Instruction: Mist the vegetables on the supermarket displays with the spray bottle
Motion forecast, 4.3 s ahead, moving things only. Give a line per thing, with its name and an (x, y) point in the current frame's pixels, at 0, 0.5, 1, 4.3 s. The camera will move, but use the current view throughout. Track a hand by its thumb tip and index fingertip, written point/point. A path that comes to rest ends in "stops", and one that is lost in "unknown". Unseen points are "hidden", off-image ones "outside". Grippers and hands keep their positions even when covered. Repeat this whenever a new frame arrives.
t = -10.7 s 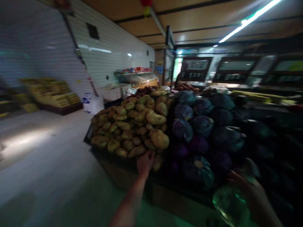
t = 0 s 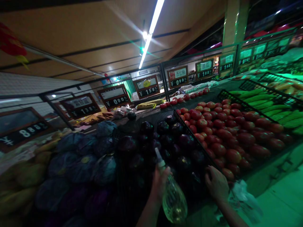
clear yellowish spray bottle: (172, 194) (158, 165) (178, 146) outside
left hand: (167, 166)/(164, 162) (156, 145)/(153, 147) (180, 128)/(176, 127) outside
right hand: (207, 173)/(206, 169) (207, 173)/(206, 169) (207, 173)/(205, 170) outside

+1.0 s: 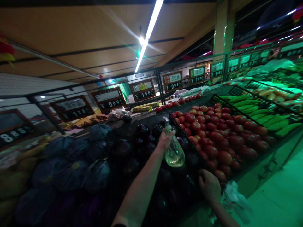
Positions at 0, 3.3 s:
clear yellowish spray bottle: (173, 149) outside
left hand: (175, 131)/(171, 131) outside
right hand: (201, 176)/(200, 173) outside

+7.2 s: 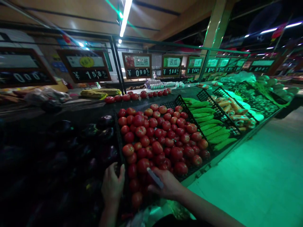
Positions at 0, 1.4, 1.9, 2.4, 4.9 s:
clear yellowish spray bottle: (166, 202) hidden hidden (169, 149) (219, 197)

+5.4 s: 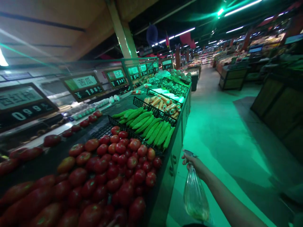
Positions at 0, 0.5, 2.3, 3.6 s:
clear yellowish spray bottle: (195, 190) (216, 167) (184, 132) hidden
right hand: (183, 152)/(182, 155) (202, 143)/(199, 147) (173, 133)/(172, 132) unknown

